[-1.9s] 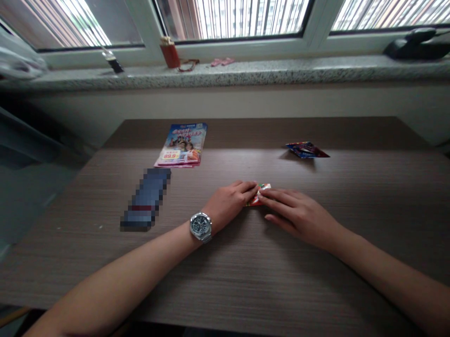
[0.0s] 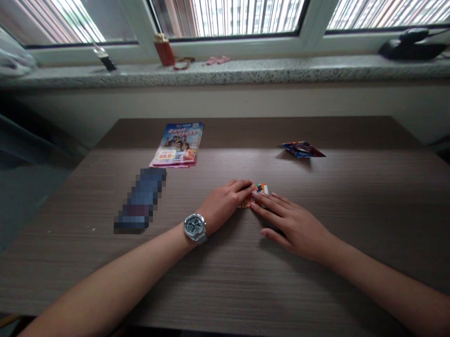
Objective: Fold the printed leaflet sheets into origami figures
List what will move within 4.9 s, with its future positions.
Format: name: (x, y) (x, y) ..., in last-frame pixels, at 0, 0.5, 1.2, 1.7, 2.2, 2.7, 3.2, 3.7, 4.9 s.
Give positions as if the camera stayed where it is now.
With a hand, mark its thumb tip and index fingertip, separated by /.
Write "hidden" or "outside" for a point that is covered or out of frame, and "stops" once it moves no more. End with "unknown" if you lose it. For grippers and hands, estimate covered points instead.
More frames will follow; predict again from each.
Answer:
red and white printed leaflet: (251, 196) (250, 196) (250, 196) (250, 195) (250, 196) (250, 195) (251, 195) (252, 195) (262, 212)
left hand: (245, 198)/(257, 188) (239, 198)/(256, 189) (230, 219)/(243, 207) (223, 218)/(238, 208) (227, 220)/(237, 209) (247, 219)/(250, 210) (246, 217)/(252, 210) (248, 204)/(250, 202) (256, 195)/(255, 190)
right hand: (263, 230)/(251, 205) (264, 229)/(251, 205) (264, 229)/(251, 205) (264, 229)/(252, 206) (264, 227)/(251, 206) (263, 222)/(251, 206) (271, 214)/(260, 206) (271, 208)/(263, 200) (270, 196)/(263, 199)

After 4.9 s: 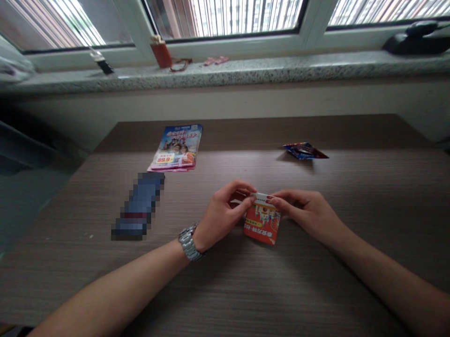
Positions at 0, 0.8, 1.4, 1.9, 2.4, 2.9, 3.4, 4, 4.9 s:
red and white printed leaflet: (262, 218) (265, 220) (271, 224) (269, 224) (267, 217) (265, 221) (264, 218) (256, 230) (262, 216)
left hand: (257, 200)/(255, 195) (258, 199)/(255, 201) (258, 204)/(256, 204) (256, 202)/(253, 202) (260, 199)/(257, 201) (257, 197)/(255, 199) (254, 192)/(254, 198) (259, 200)/(256, 205) (260, 202)/(259, 205)

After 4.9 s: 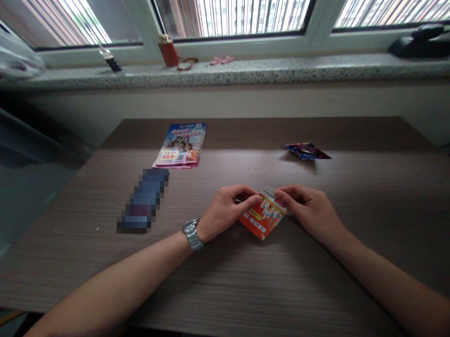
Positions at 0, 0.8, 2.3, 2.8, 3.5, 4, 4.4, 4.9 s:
red and white printed leaflet: (264, 213) (270, 200) (260, 187) (261, 188) (262, 188) (261, 187) (257, 189) (257, 189)
left hand: (263, 199)/(261, 202) (258, 199)/(256, 201) (258, 218)/(270, 202) (256, 221)/(269, 205) (256, 222)/(269, 205) (258, 217)/(261, 202) (259, 210)/(261, 199) (252, 201)/(266, 186)
right hand: (276, 194)/(273, 198) (285, 185)/(282, 189) (277, 204)/(268, 200) (278, 201)/(269, 199) (283, 198)/(272, 195) (280, 203)/(270, 202) (273, 208)/(263, 205) (276, 203)/(272, 203)

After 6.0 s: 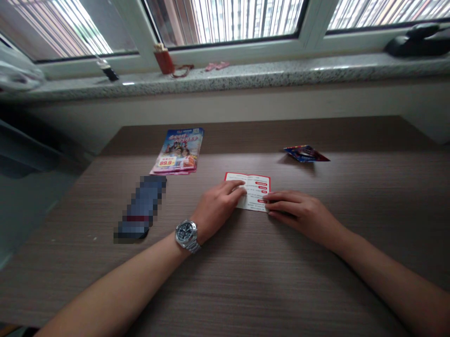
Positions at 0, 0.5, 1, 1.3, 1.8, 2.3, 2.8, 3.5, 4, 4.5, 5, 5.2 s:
red and white printed leaflet: (247, 191) (248, 191) (253, 193) (258, 195) (261, 198) (260, 198) (260, 199) (259, 197) stops
left hand: (237, 199)/(246, 195) (251, 211)/(253, 194) (255, 216)/(260, 199) (258, 227)/(265, 206) (261, 231)/(269, 214) (263, 239)/(273, 221) (262, 235)/(272, 217) (258, 233)/(269, 213) (257, 233)/(267, 213) (256, 228)/(265, 212) stops
right hand: (274, 213)/(266, 212) (273, 213)/(263, 208) (278, 209)/(267, 204) (278, 207)/(271, 206) (276, 203)/(272, 197) (270, 199)/(271, 198) (275, 211)/(265, 202) (275, 217)/(261, 202) stops

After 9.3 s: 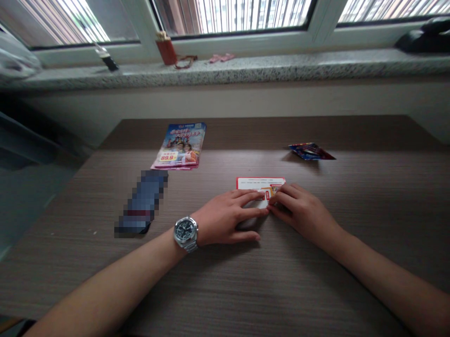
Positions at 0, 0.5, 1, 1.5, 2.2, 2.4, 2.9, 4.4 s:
left hand: (260, 240)/(272, 213) (260, 240)/(270, 212) (258, 242)/(269, 214) (257, 241)/(269, 216) (258, 243)/(269, 216) (258, 243)/(269, 216) (258, 233)/(269, 215) (251, 217)/(262, 211)
right hand: (272, 206)/(272, 207) (282, 193)/(282, 196) (287, 187)/(289, 190) (288, 189)/(289, 191) (287, 190)/(288, 192) (291, 186)/(293, 190) (281, 204)/(270, 195) (280, 216)/(263, 205)

